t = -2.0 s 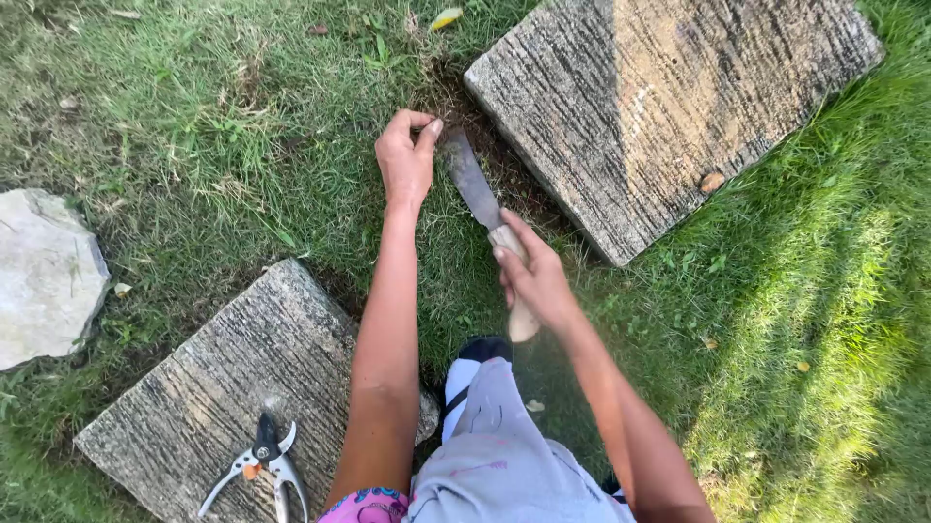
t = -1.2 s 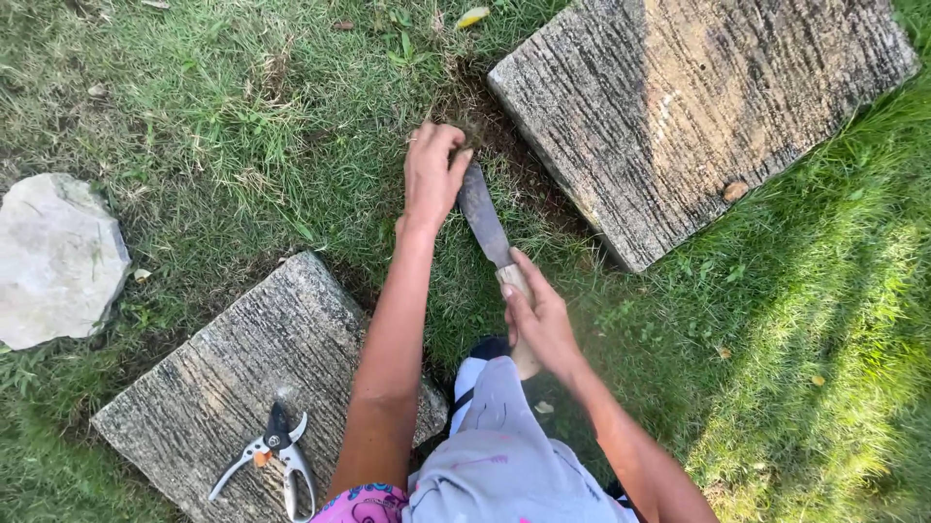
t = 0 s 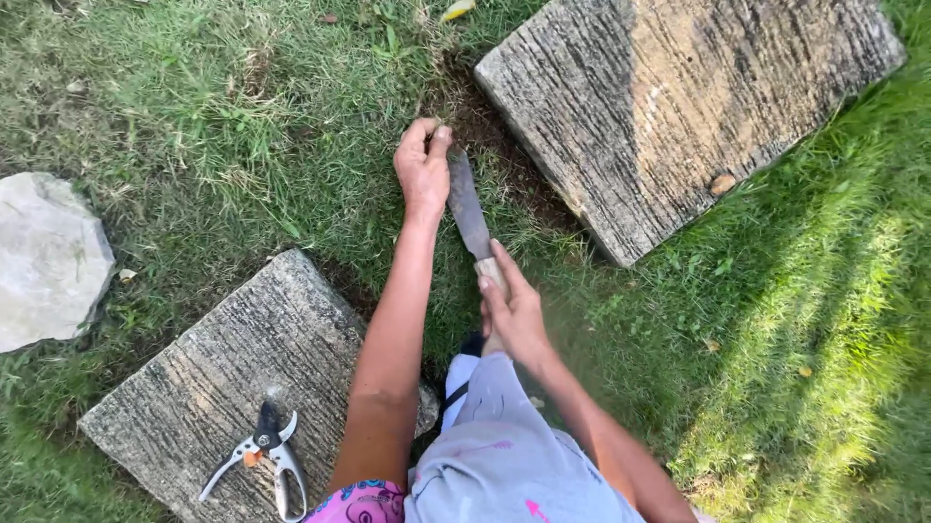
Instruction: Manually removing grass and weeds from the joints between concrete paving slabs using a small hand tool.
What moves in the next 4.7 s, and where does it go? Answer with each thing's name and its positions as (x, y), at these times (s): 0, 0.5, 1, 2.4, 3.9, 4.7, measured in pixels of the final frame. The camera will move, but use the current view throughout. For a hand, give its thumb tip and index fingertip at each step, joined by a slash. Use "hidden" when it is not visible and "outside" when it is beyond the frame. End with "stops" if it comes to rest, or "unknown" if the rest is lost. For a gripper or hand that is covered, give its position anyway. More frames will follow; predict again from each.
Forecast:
wooden-handled garden knife: (480, 250) (484, 260) (484, 250) (554, 248) (578, 263) (527, 215)
left hand: (445, 128)/(447, 128) (443, 127)/(443, 128) (442, 122)/(443, 125) (488, 132)/(495, 115) (520, 170)/(516, 170) (469, 119)/(462, 87)
right hand: (481, 284)/(494, 241) (490, 292)/(497, 253) (490, 283)/(497, 242) (560, 285)/(564, 247) (589, 297)/(590, 257) (533, 253)/(538, 209)

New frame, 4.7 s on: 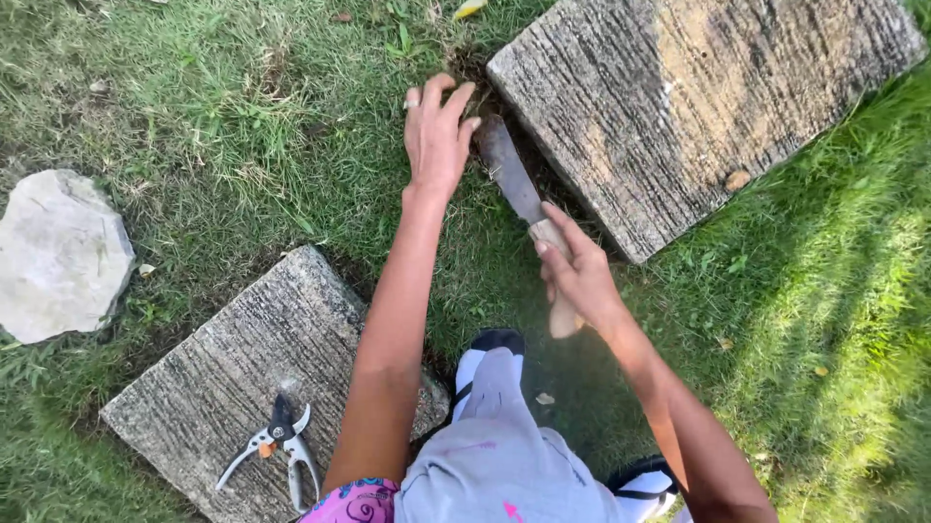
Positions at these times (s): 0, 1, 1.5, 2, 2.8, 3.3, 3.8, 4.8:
wooden-handled garden knife: (531, 215) (527, 242) (477, 229) (466, 198) (533, 223) (539, 262) (524, 260) (505, 181)
left hand: (473, 120)/(466, 89) (420, 98)/(417, 93) (412, 98)/(411, 96) (391, 99)/(393, 95) (477, 161)/(476, 158) (481, 164)/(478, 161) (477, 161)/(475, 160) (457, 96)/(458, 76)
right hand: (537, 253)/(542, 209) (540, 279)/(539, 238) (478, 259)/(485, 217) (484, 243)/(475, 201) (541, 251)/(538, 214) (551, 289)/(549, 252) (530, 290)/(534, 248) (510, 207)/(515, 168)

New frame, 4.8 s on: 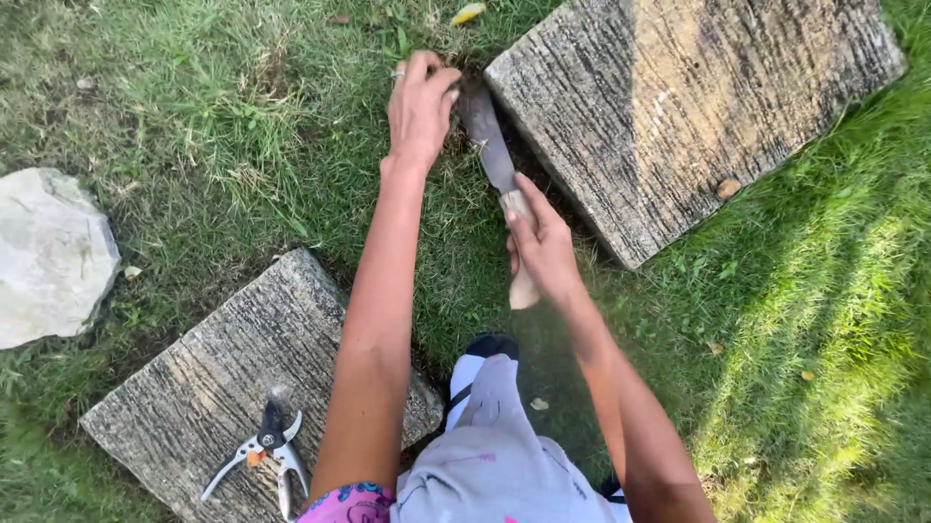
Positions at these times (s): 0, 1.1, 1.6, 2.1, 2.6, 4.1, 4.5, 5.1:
wooden-handled garden knife: (505, 186) (482, 209) (550, 251) (596, 276) (627, 300) (672, 337) (640, 329) (627, 324)
left hand: (455, 97)/(457, 76) (402, 59)/(408, 55) (456, 190)/(466, 187) (494, 142)/(494, 140) (509, 212)/(498, 197) (569, 263)/(572, 249) (549, 243)/(551, 240) (553, 256)/(551, 253)
right hand: (509, 213)/(515, 173) (495, 252)/(493, 209) (572, 287)/(574, 249) (613, 318)/(609, 274) (690, 338)/(640, 304) (685, 356)/(675, 330) (659, 348)/(647, 320) (641, 336)/(638, 306)

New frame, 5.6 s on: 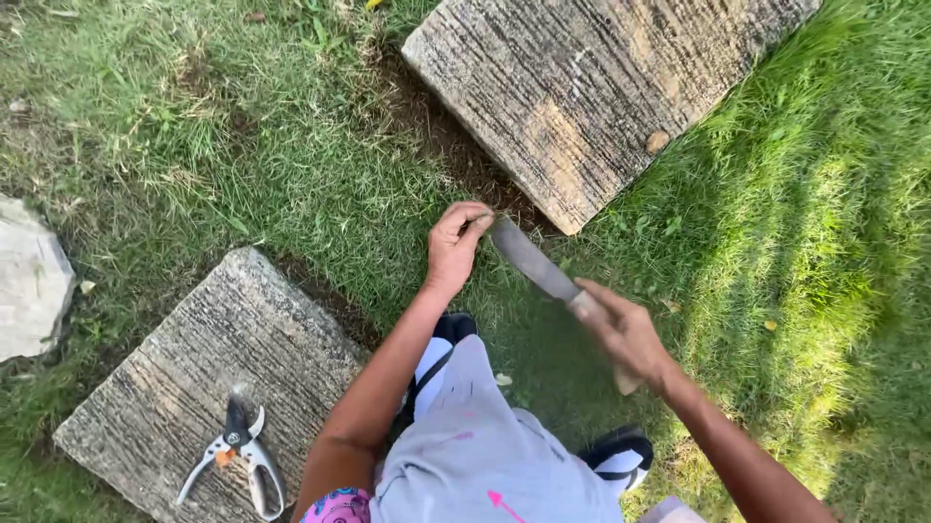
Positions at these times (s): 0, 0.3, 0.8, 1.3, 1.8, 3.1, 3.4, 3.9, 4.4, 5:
wooden-handled garden knife: (569, 292) (564, 282) (550, 275) (568, 275) (558, 269) (480, 251) (466, 225) (454, 227) (448, 199) (634, 315)
left hand: (488, 220)/(490, 216) (489, 225)/(490, 226) (413, 167)/(418, 161) (471, 210)/(460, 219) (467, 209)/(454, 218) (422, 159)/(418, 155) (421, 164)/(419, 159) (380, 79)/(367, 54) (346, 37)/(327, 8) (546, 236)/(508, 193)
right hand: (581, 311)/(579, 284) (575, 308)/(575, 274) (562, 298)/(564, 256) (585, 301)/(573, 269) (576, 290)/(569, 256) (491, 275)/(491, 242) (476, 250)/(478, 217) (457, 268)/(465, 218) (486, 249)/(465, 200) (679, 360)/(637, 321)

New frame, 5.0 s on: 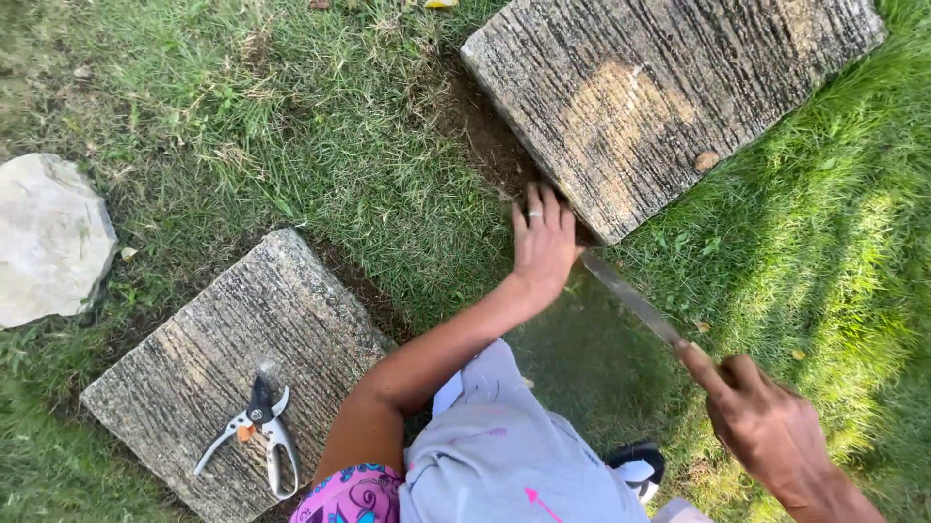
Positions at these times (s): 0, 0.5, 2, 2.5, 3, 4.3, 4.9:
wooden-handled garden knife: (672, 337) (664, 319) (666, 291) (657, 278) (640, 267) (584, 274) (581, 266)
left hand: (587, 247)/(551, 199) (480, 160)/(488, 128) (555, 186)/(540, 161) (531, 239)/(515, 240) (522, 199)/(522, 193) (522, 192)/(518, 193) (520, 187)/(512, 184)
right hand: (715, 388)/(677, 344) (702, 370)/(671, 325) (703, 347)/(678, 297) (685, 331)/(670, 277) (656, 317)/(657, 261) (600, 304)/(593, 267) (592, 300)/(589, 260)

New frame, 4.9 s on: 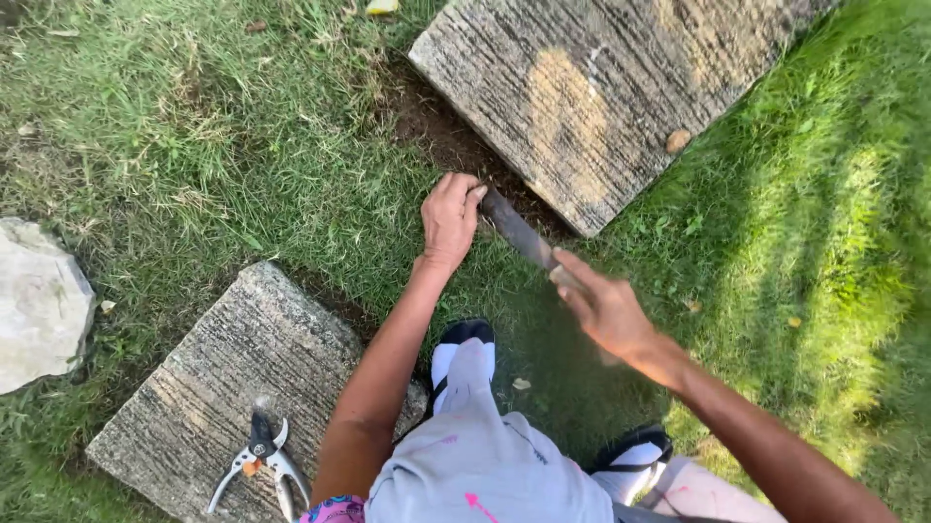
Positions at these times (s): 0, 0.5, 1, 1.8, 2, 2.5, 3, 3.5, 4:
wooden-handled garden knife: (548, 261) (542, 263) (558, 259) (525, 263) (526, 257) (517, 281) (508, 283) (502, 290) (565, 284)
left hand: (481, 188)/(473, 187) (480, 187)/(472, 186) (479, 187)/(471, 186) (461, 186)/(459, 185) (440, 184)/(444, 183) (440, 185)/(442, 185) (443, 191)/(446, 190) (436, 200)/(440, 199) (441, 199)/(440, 201)
right hand: (563, 295)/(557, 254) (557, 295)/(551, 254) (573, 290)/(572, 246) (533, 285)/(532, 244) (538, 288)/(537, 244) (527, 298)/(522, 248) (514, 315)/(513, 274) (512, 314)/(511, 273) (581, 316)/(573, 274)

